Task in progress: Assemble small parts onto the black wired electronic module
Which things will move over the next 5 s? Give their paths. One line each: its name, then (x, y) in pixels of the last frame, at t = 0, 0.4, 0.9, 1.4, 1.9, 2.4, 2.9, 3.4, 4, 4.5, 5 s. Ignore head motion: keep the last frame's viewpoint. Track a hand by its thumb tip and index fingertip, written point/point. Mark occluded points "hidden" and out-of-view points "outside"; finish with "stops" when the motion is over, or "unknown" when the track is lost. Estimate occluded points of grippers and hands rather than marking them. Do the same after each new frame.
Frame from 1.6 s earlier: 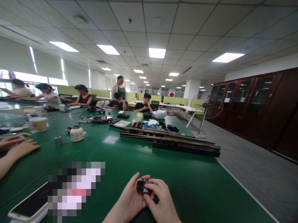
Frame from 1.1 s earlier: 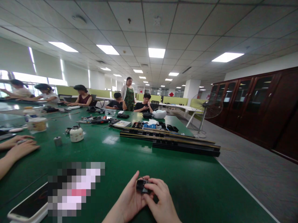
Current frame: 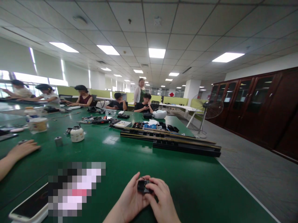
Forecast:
black wired electronic module: (142, 186) (142, 186) (141, 182) (136, 179) (137, 180) (140, 182) (143, 186) (143, 188) (142, 187) (142, 187) (145, 185)
small gray metal part: (146, 189) (146, 189) (154, 182) (169, 175) (171, 176) (154, 183) hidden hidden hidden hidden hidden
left hand: (142, 174)/(148, 177) (143, 173)/(148, 177) (140, 171)/(144, 174) (135, 169)/(139, 172) (135, 169)/(139, 173) (138, 170)/(142, 175) (142, 174)/(146, 180) (144, 175)/(146, 182) (143, 175)/(147, 181) (143, 174)/(147, 178) (150, 186)/(148, 179)
right hand: (149, 195)/(145, 188) (149, 195)/(145, 188) (157, 186)/(155, 179) (169, 179)/(168, 171) (171, 178)/(171, 171) (154, 187)/(153, 180) (149, 193)/(147, 187) (149, 197)/(145, 190) (149, 198)/(144, 186) (150, 195)/(144, 186) (152, 193)/(148, 183)

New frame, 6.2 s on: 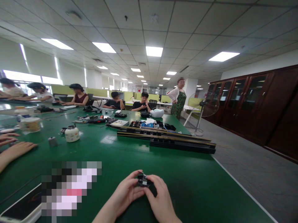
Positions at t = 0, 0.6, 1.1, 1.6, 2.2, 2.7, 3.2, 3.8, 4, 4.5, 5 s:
black wired electronic module: (143, 181) (143, 182) (142, 183) (142, 184) (142, 184) (142, 183) (139, 185) (138, 184) (138, 183) (137, 182) (137, 181)
small gray metal part: (145, 181) (144, 183) (144, 185) (144, 185) (144, 185) (144, 185) (142, 187) (144, 185) (144, 185) (153, 177) (165, 173)
left hand: (140, 180)/(140, 171) (140, 185)/(141, 174) (141, 193)/(140, 174) (142, 192)/(141, 175) (142, 190)/(140, 177) (137, 181)/(140, 173) (136, 170)/(145, 175) (137, 172)/(144, 175) (136, 171)/(142, 174) (134, 170)/(141, 174) (133, 168)/(140, 173)
right hand: (146, 189)/(145, 179) (147, 189)/(145, 178) (147, 191)/(145, 178) (147, 191)/(145, 179) (146, 192)/(145, 177) (147, 191)/(146, 178) (144, 196)/(142, 182) (144, 191)/(141, 186) (146, 189)/(143, 184) (155, 182)/(153, 174) (165, 176)/(164, 169)

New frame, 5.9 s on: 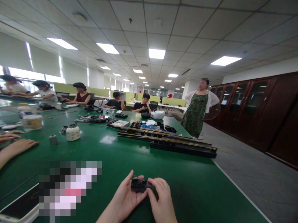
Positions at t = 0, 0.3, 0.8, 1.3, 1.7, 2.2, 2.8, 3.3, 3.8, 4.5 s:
small gray metal part: (149, 184) (147, 185) (144, 187) (141, 189) stops
right hand: (149, 189)/(148, 181) (145, 192)/(144, 186) (144, 196)/(141, 189) (144, 195)/(141, 187) (145, 197)/(143, 182) (147, 197)/(144, 181) (145, 196)/(144, 182) (146, 196)/(144, 182) (147, 197)/(144, 181) (145, 196)/(142, 186)

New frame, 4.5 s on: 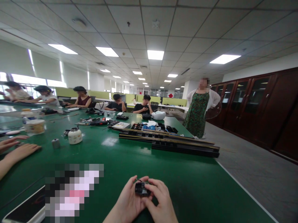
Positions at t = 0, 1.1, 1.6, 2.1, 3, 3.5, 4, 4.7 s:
black wired electronic module: (141, 188) (146, 184) (145, 185) (144, 185) (144, 187) (143, 185) (142, 184) (141, 183)
small gray metal part: (144, 190) (150, 187) (148, 186) (147, 187) (147, 189) (152, 184) (169, 178) (162, 179)
left hand: (140, 176)/(146, 178) (140, 178)/(148, 177) (140, 176)/(149, 175) (141, 176)/(148, 176) (142, 177)/(147, 180) (139, 174)/(144, 176) (138, 173)/(143, 176) (137, 172)/(141, 175)
right hand: (148, 198)/(145, 187) (152, 191)/(148, 184) (151, 191)/(147, 183) (151, 194)/(146, 184) (149, 194)/(145, 188) (154, 188)/(152, 181) (168, 178)/(168, 173) (160, 181)/(162, 177)

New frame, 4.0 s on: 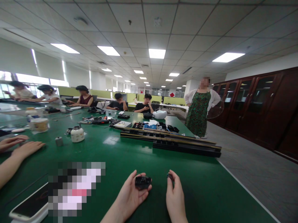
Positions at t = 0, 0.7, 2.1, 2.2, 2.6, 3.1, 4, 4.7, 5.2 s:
black wired electronic module: (143, 182) (142, 181) (144, 187) (144, 187) (144, 185) (143, 185) (145, 184) (149, 179) (148, 183)
small gray metal part: (169, 177) (163, 178) hidden hidden (146, 186) (145, 186) (146, 185) (151, 180) (150, 183)
left hand: (140, 172)/(144, 174) (139, 171)/(142, 173) (144, 175)/(148, 179) (143, 174)/(147, 179) (141, 172)/(146, 178) (141, 173)/(145, 177) (140, 172)/(145, 177) (147, 182)/(148, 174) (145, 188)/(145, 172)
right hand: (169, 177)/(169, 172) (161, 180)/(163, 176) (150, 195)/(146, 189) (150, 195)/(146, 187) (151, 194)/(148, 181) (151, 193)/(148, 180) (152, 191)/(149, 181) (156, 186)/(153, 177) (156, 188)/(153, 178)

